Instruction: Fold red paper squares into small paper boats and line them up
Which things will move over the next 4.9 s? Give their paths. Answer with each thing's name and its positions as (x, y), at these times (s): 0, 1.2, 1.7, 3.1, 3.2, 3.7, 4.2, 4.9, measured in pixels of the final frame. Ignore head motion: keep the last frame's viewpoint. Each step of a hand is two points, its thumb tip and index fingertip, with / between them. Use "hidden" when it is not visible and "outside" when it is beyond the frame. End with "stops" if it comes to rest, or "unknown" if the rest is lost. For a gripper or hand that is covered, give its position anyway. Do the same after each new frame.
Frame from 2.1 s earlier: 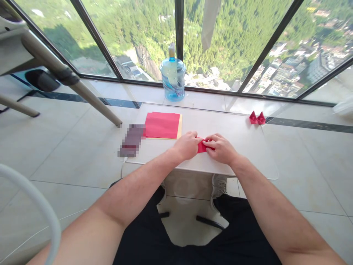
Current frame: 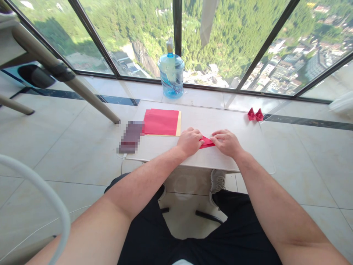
folded red paper sheet: (206, 143) (205, 143) (207, 142) (205, 137) stops
right hand: (212, 138)/(210, 141) (213, 138)/(206, 132) (217, 136)/(212, 131) (207, 143)/(212, 131) (207, 143)/(212, 131) (214, 138)/(219, 126) (215, 139)/(216, 134) (217, 138)/(213, 138)

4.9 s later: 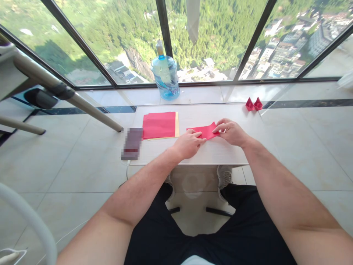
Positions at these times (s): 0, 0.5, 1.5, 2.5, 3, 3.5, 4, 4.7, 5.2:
left hand: (201, 143)/(206, 142) (200, 145)/(207, 142) (201, 145)/(210, 135) stops
right hand: (216, 133)/(213, 134) (216, 131)/(213, 132) (210, 131)/(209, 130) (210, 131)/(209, 130) (208, 132)/(212, 124) (219, 123)/(221, 124) (214, 128)/(213, 128) (213, 127)/(213, 129) (216, 127)/(217, 127)

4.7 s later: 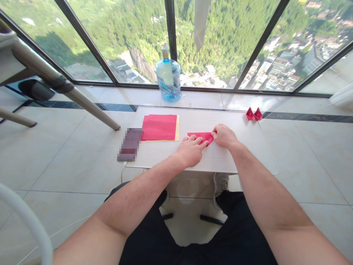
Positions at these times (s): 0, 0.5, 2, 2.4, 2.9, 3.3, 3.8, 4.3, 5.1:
left hand: (201, 151)/(209, 142) (201, 151)/(208, 142) (198, 140)/(198, 133) (198, 141)/(198, 137) (197, 141)/(197, 137) (196, 141)/(199, 136) (196, 140)/(199, 139) (196, 141)/(200, 134) (197, 141)/(197, 137)
right hand: (213, 133)/(213, 135) (216, 133)/(217, 133) (208, 142)/(206, 133) (207, 143)/(206, 136) stops

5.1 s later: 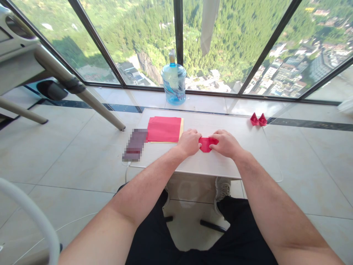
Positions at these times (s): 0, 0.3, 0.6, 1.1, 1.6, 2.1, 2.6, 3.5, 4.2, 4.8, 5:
left hand: (201, 144)/(200, 140) (201, 144)/(201, 139) (200, 144)/(201, 139) (199, 144)/(202, 141) (202, 139)/(205, 141) (200, 141)/(205, 142) (200, 143)/(201, 147) (198, 147)/(199, 145) (200, 153)/(196, 146) (201, 154)/(203, 144) (200, 153)/(198, 143)
right hand: (211, 145)/(209, 140) (212, 145)/(209, 140) (212, 145)/(209, 140) (213, 142)/(210, 141) (210, 140)/(209, 142) (212, 142)/(208, 143) (211, 143)/(209, 146) (213, 148)/(208, 146) (212, 151)/(207, 145) (215, 149)/(215, 147) (219, 149)/(220, 148)

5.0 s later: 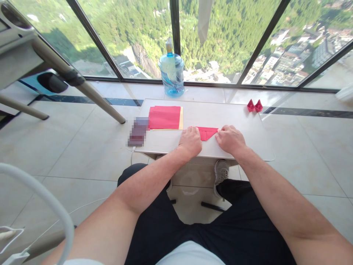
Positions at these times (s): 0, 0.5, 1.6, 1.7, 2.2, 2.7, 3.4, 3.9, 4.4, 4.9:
folded red paper sheet: (205, 133) (205, 133) (202, 122) (203, 123) (207, 123) (207, 125) (207, 125) (208, 125) (203, 124) (203, 125)
left hand: (199, 138)/(197, 130) (205, 139)/(199, 130) (202, 119)/(202, 116) (202, 121)/(199, 116) (201, 119)/(196, 119) (201, 121)/(199, 120) (196, 120)/(197, 118) (196, 119)/(196, 119) (200, 116)/(194, 116) (198, 117)/(194, 117)
right hand: (216, 134)/(217, 134) (213, 139)/(207, 131) (206, 123)/(207, 120) (206, 124)/(209, 126) (215, 117)/(218, 120) (213, 121)/(215, 123) (218, 122)/(215, 119) (220, 122)/(217, 121) (213, 123)/(213, 123) (212, 123)/(211, 123)

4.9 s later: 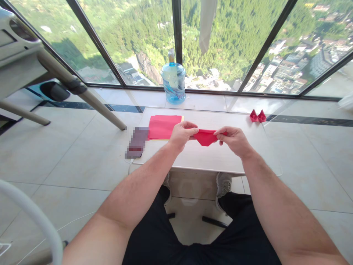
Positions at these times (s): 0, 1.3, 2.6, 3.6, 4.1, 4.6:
left hand: (201, 129)/(196, 128) (206, 134)/(202, 133) (206, 132)/(204, 134) (205, 137)/(206, 139) (203, 133)/(202, 135) (204, 138)/(206, 140)
right hand: (216, 136)/(215, 135) (212, 138)/(210, 138) (210, 137)/(210, 139) (208, 139)/(208, 142) (213, 137)/(211, 139) (209, 140)/(207, 143)

